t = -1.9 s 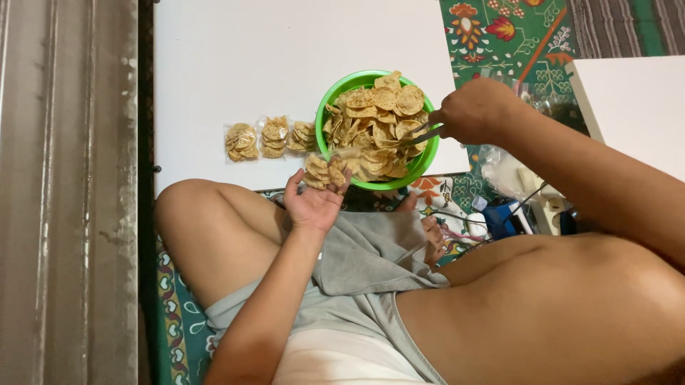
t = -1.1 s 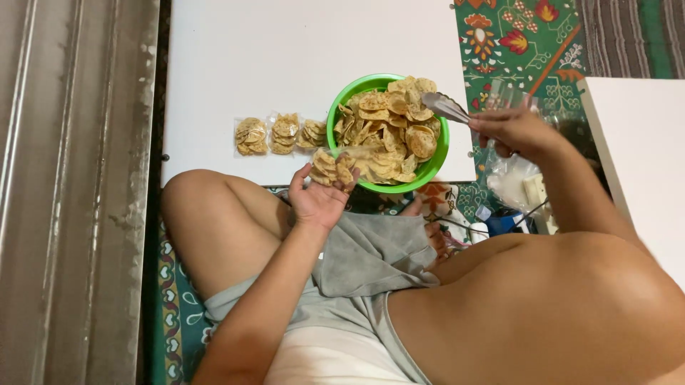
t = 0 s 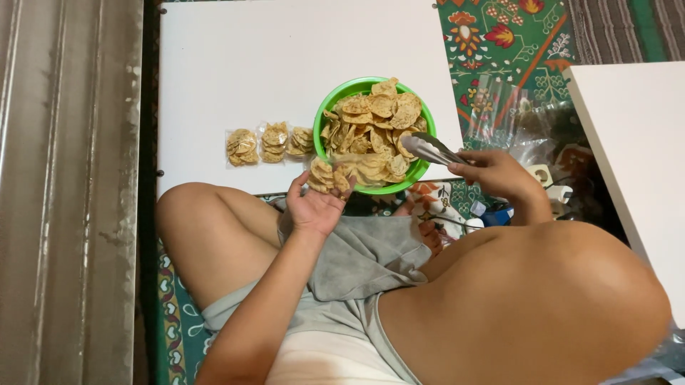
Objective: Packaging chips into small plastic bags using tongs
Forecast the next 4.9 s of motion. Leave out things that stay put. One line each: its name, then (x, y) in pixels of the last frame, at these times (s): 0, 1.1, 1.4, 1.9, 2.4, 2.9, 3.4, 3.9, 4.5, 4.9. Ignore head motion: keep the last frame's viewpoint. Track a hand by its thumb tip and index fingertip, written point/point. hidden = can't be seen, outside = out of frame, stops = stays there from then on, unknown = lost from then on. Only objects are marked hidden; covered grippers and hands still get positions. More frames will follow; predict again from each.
metal tongs: (439, 152) (422, 159) (423, 146) (421, 157) (420, 157) (415, 165) (406, 164) (404, 163) (439, 165) (446, 149)
small clear plastic bag of chips: (333, 176) (330, 176) (329, 176) (330, 177) (330, 177) (328, 178) (328, 177) (326, 177) (325, 171) (326, 163)
right hand: (452, 168)/(457, 160) (434, 176)/(437, 159) (439, 163)/(440, 155) (434, 174)/(435, 163) (427, 177)/(436, 161) (426, 179)/(431, 158) (419, 178)/(416, 154) (425, 174)/(421, 158) (462, 188)/(459, 174) (457, 172)/(461, 158)

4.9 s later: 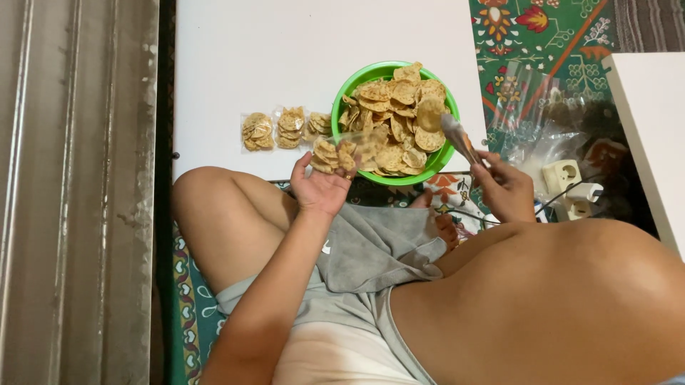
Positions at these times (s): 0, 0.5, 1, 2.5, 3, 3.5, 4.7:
metal tongs: (463, 144) (441, 114) (427, 161) (452, 145) (459, 147) (468, 153) (434, 159)
small clear plastic bag of chips: (338, 155) (330, 166) (329, 165) (327, 166) (327, 166) (340, 159) (375, 149)
left hand: (308, 151)/(325, 142) (301, 160)/(320, 152) (300, 158)/(318, 151) (301, 165)/(321, 153) (300, 164)/(321, 152) (311, 158)/(332, 145) (349, 147)/(369, 132)
right hand: (474, 168)/(478, 154) (452, 136)/(459, 116) (445, 181)/(440, 150) (467, 161)/(477, 145) (479, 158)/(485, 152) (477, 165)/(489, 155) (469, 172)/(458, 167)

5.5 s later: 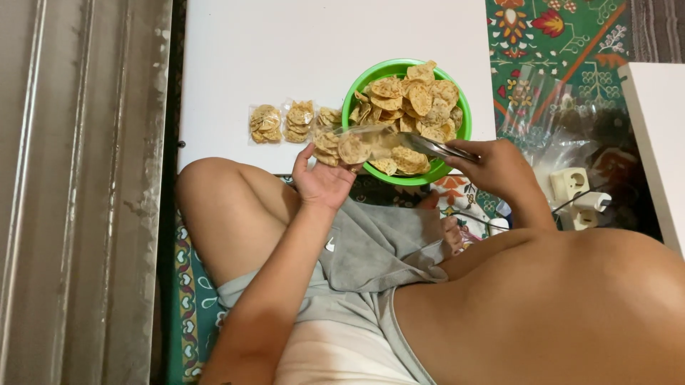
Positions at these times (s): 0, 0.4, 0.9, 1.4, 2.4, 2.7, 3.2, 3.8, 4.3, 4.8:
metal tongs: (439, 149) (442, 153) (459, 151) (441, 162) outside outside outside outside outside outside
small clear plastic bag of chips: (344, 148) (341, 146) (337, 143) (355, 144) (428, 59) (444, 67) (440, 118) (440, 98) (442, 97) (428, 92)
left hand: (310, 143)/(328, 132) (307, 144)/(325, 133) (305, 142)/(321, 129) (325, 144)/(347, 126) (387, 64)/(410, 45) (394, 97)/(416, 80) (411, 140)/(418, 114) (419, 133)/(425, 109) (415, 111)/(422, 99) (393, 97)/(414, 97)
right hand: (451, 164)/(452, 148) (452, 171)/(458, 151) (481, 175)/(478, 161) (469, 185)/(463, 168) (498, 53)/(520, 27) (538, 3)/outside (490, 55)/(488, 4) (484, 55)/outside (473, 27)/outside (465, 42)/outside

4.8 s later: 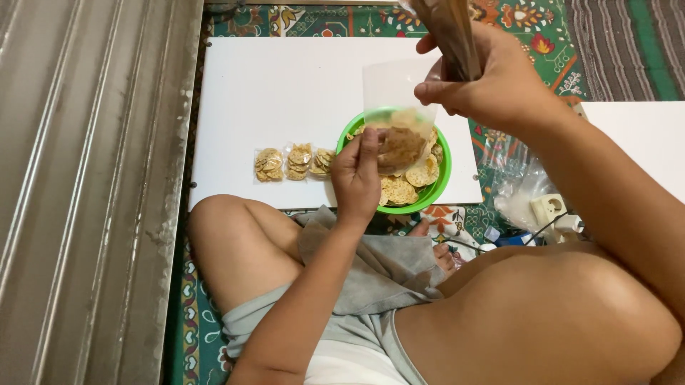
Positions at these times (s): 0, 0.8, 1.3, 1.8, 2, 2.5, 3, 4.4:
metal tongs: (454, 36) (436, 50) (441, 45) (440, 49) (445, 47) (433, 43) (431, 54) (451, 61)
small clear plastic bag of chips: (399, 130) (395, 136) (384, 131) (384, 124) (399, 123) (390, 106) (373, 105) (251, 154)
left hand: (370, 136)/(390, 136) (363, 131)/(380, 134) (349, 126)/(373, 129) (374, 125)/(380, 126) (377, 109)/(386, 116) (355, 96)/(361, 93) (377, 129)/(368, 110) (262, 155)/(226, 145)
right hand: (423, 90)/(426, 53) (419, 84)/(416, 81) (409, 96)/(412, 65) (421, 96)/(415, 77) (420, 80)/(421, 63) (407, 113)/(412, 69) (410, 114)/(415, 70) (447, 105)/(471, 89)

